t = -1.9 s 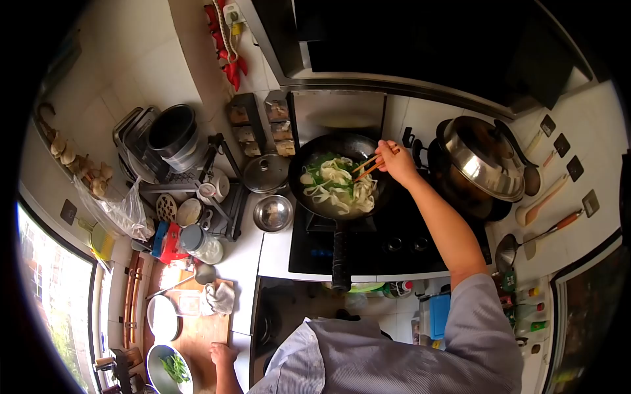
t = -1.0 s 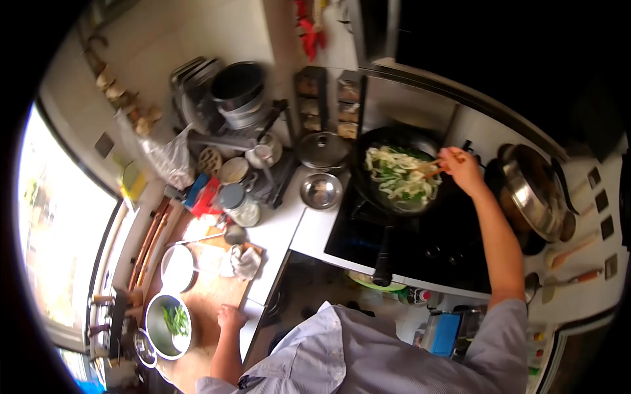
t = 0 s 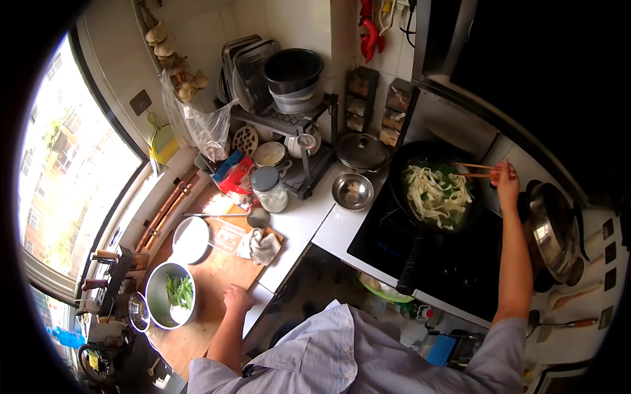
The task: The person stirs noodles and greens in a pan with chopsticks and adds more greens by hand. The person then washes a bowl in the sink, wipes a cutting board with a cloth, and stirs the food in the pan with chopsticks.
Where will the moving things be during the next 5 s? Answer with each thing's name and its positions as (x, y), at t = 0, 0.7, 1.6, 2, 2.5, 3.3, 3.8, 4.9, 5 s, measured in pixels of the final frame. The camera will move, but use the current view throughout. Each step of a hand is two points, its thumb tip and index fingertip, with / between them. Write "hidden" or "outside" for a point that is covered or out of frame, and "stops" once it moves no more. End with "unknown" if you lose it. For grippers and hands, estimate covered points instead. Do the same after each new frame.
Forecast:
wooden chopsticks: (479, 171) (462, 190) (486, 188) (463, 195) (459, 195) (448, 173) (444, 180) (462, 196) (459, 194)
right hand: (505, 161)/(496, 166) (489, 167)/(479, 177) (500, 175)/(495, 180) (486, 177)/(475, 185) (477, 179)/(469, 185) (472, 157)/(465, 161) (477, 149)/(470, 157) (489, 179)/(480, 187) (488, 176)/(478, 185)

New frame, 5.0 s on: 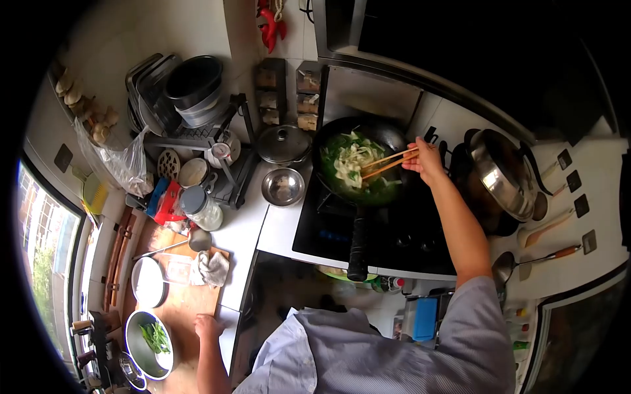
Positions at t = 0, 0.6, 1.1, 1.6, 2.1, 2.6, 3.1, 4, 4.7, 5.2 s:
wooden chopsticks: (390, 162) (400, 153) (390, 147) (400, 155) (412, 144) (393, 156) (411, 162) (409, 160) (398, 157) (382, 152)
right hand: (418, 136)/(410, 148) (423, 127)/(414, 138) (423, 123)/(412, 133) (414, 137)/(408, 143) (427, 126)/(421, 133) (416, 123)/(408, 137) (432, 139)/(423, 150) (409, 154)/(408, 156) (420, 139)/(410, 148) (411, 129)/(399, 138)

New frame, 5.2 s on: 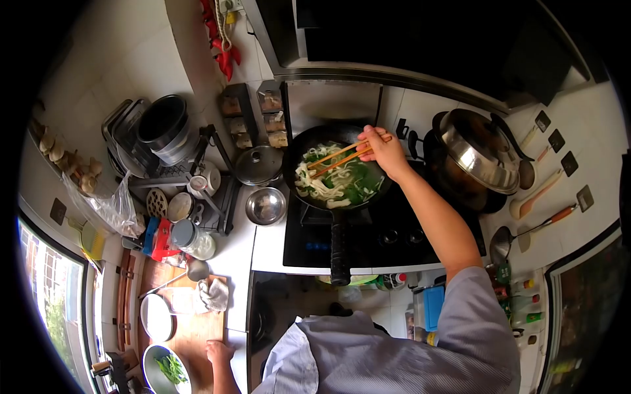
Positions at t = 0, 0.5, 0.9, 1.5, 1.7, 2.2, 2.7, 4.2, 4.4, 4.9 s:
wooden chopsticks: (345, 156) (372, 152) (379, 170) (355, 171) (372, 159) (355, 158) (356, 172) (372, 158) (386, 149) (370, 173)
right hand: (368, 127)/(359, 139) (378, 140)/(378, 142) (393, 135)/(391, 151) (357, 164)/(356, 163) (372, 149)/(376, 152) (362, 151)/(362, 155) (369, 155)/(362, 162) (374, 150)/(375, 153) (398, 131)/(396, 137) (388, 142)/(381, 156)

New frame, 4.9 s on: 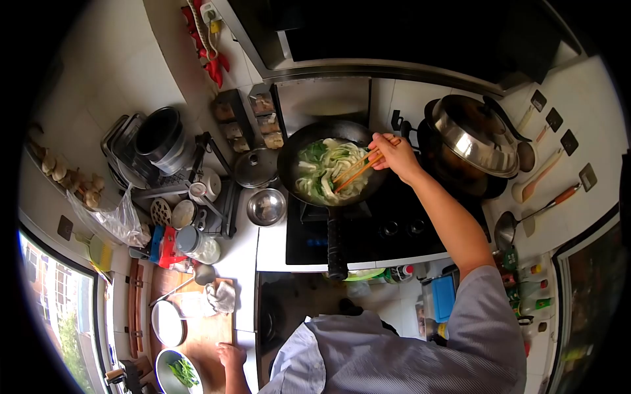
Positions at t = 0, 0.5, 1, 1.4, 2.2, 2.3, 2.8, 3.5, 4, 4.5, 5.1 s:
wooden chopsticks: (362, 166) (380, 172) (395, 189) (318, 252) (200, 359) (203, 353) stops
large metal colander bowl: (179, 373) (179, 373) (179, 373) (179, 373) (179, 392) outside outside stops
bunch of leafy greens: (184, 372) (184, 372) (184, 372) (184, 372) (184, 372) (184, 372) (206, 387) (202, 389) (210, 384) outside outside
left hand: (240, 350)/(215, 343) (242, 350)/(216, 345) (239, 346)/(231, 345) (230, 358)/(235, 359) outside outside outside/(187, 389) (195, 391)/(191, 390) (202, 386)/(196, 385) outside outside
right hand: (376, 134)/(371, 148) (393, 149)/(389, 157) (427, 175)/(419, 182) (424, 283)/(394, 276) (223, 372)/(218, 370) (224, 367)/(218, 365) (221, 361)/(208, 360) (280, 338)/(277, 338) (278, 339)/(275, 339) outside (187, 393)/(187, 390)

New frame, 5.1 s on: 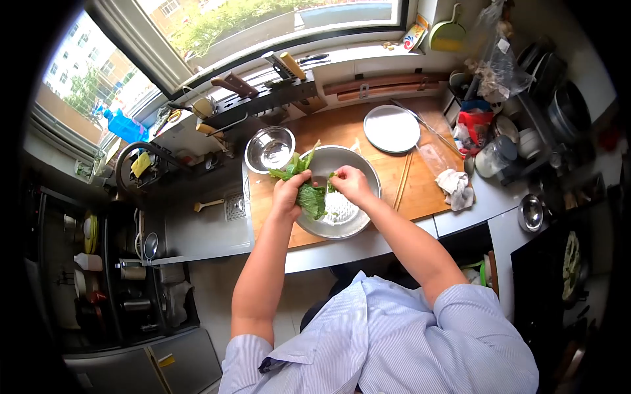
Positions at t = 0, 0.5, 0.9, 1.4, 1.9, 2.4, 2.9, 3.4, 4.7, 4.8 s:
bunch of leafy greens: (303, 183) (477, 156) (579, 225) (593, 260) (591, 252) (584, 254) (570, 270) stops
left hand: (308, 173)/(309, 173) (505, 166)/(503, 162) (596, 238)/(593, 238) (606, 274)/(604, 275) (605, 266)/(598, 267) (597, 263)/(592, 253) (586, 269)/(588, 245) (586, 260)/(595, 256) (519, 228)/(518, 235) (553, 248)/(552, 259)
right hand: (334, 179)/(335, 176) (496, 182)/(494, 172) (589, 256)/(594, 238) (598, 282)/(598, 276) (595, 272)/(591, 270) (589, 281)/(587, 280) (589, 282)/(595, 272) (585, 282)/(590, 270) (559, 316)/(575, 303) (560, 322)/(576, 309)

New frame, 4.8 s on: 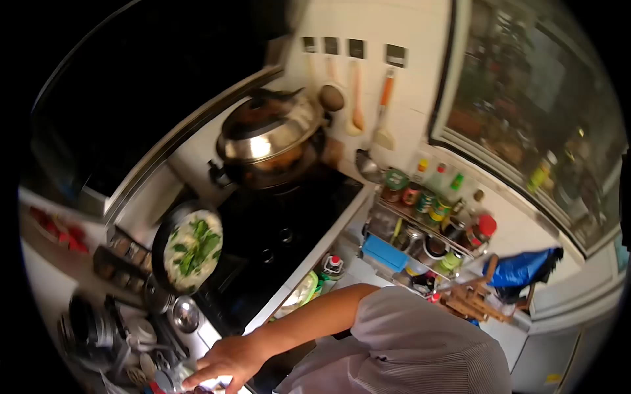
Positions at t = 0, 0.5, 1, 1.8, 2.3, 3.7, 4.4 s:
wooden chopsticks: hidden hidden hidden (175, 242) (175, 224) (175, 246) (162, 243)
left hand: outside (192, 357)/(202, 343) (187, 356)/(206, 338) outside outside stops
right hand: (225, 387)/(198, 385) (207, 367)/(199, 359) (202, 344)/(201, 338) (185, 238)/(184, 237) (182, 199)/(190, 203) (182, 210)/(188, 218) (172, 225)/(177, 224)

